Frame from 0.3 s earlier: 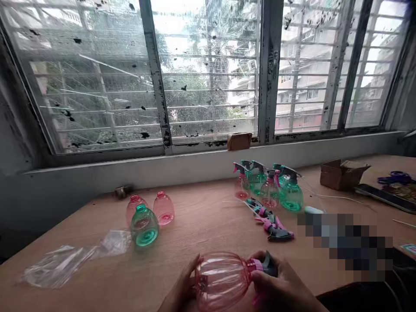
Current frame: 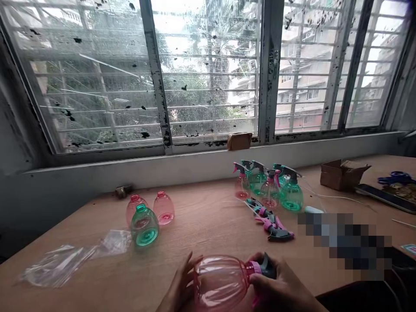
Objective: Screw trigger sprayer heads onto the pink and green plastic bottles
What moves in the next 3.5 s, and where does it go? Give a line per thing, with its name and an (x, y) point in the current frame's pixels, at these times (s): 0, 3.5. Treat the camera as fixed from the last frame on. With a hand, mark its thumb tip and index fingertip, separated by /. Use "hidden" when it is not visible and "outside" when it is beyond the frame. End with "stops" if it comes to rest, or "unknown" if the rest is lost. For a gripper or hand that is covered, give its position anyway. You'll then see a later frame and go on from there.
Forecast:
left hand: outside/(195, 254) (192, 291)/(198, 256)

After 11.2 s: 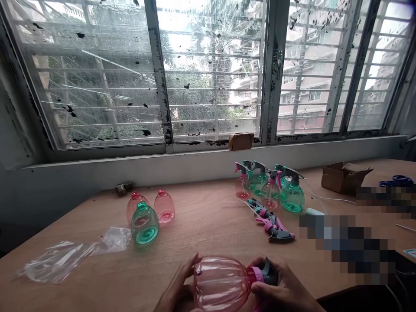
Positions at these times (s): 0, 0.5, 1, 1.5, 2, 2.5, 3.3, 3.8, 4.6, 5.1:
right hand: (249, 288)/(251, 274) (249, 286)/(250, 275) (249, 283)/(251, 274) (249, 281)/(250, 273) (249, 280)/(252, 273) (250, 283)/(252, 275) (251, 282)/(252, 275) (250, 280)/(252, 274) (250, 283)/(252, 275) (250, 278)/(252, 270)

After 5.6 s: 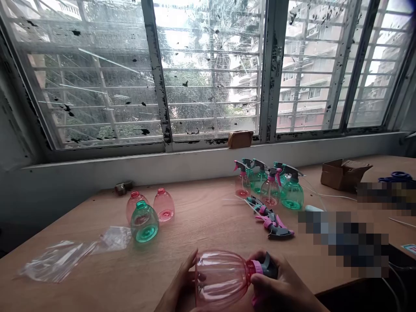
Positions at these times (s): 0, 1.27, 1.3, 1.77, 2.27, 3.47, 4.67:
left hand: (196, 309)/(194, 251) outside/(195, 252) outside/(196, 253) (201, 311)/(197, 252) outside/(192, 252) (203, 309)/(197, 253) outside/(200, 257)
right hand: (248, 277)/(250, 268) (250, 278)/(251, 269) (250, 278)/(250, 270) (249, 279)/(251, 271) (250, 277)/(251, 270) (250, 275)/(251, 269) (249, 281)/(252, 276)

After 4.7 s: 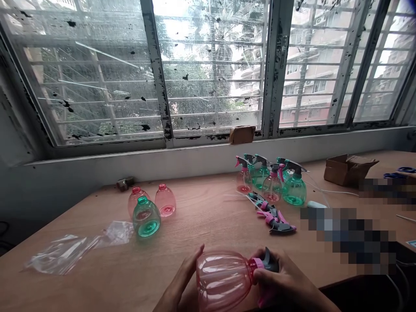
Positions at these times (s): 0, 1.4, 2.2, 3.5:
left hand: outside/(201, 251) (193, 288)/(198, 248) (200, 305)/(197, 263) outside/(196, 251)

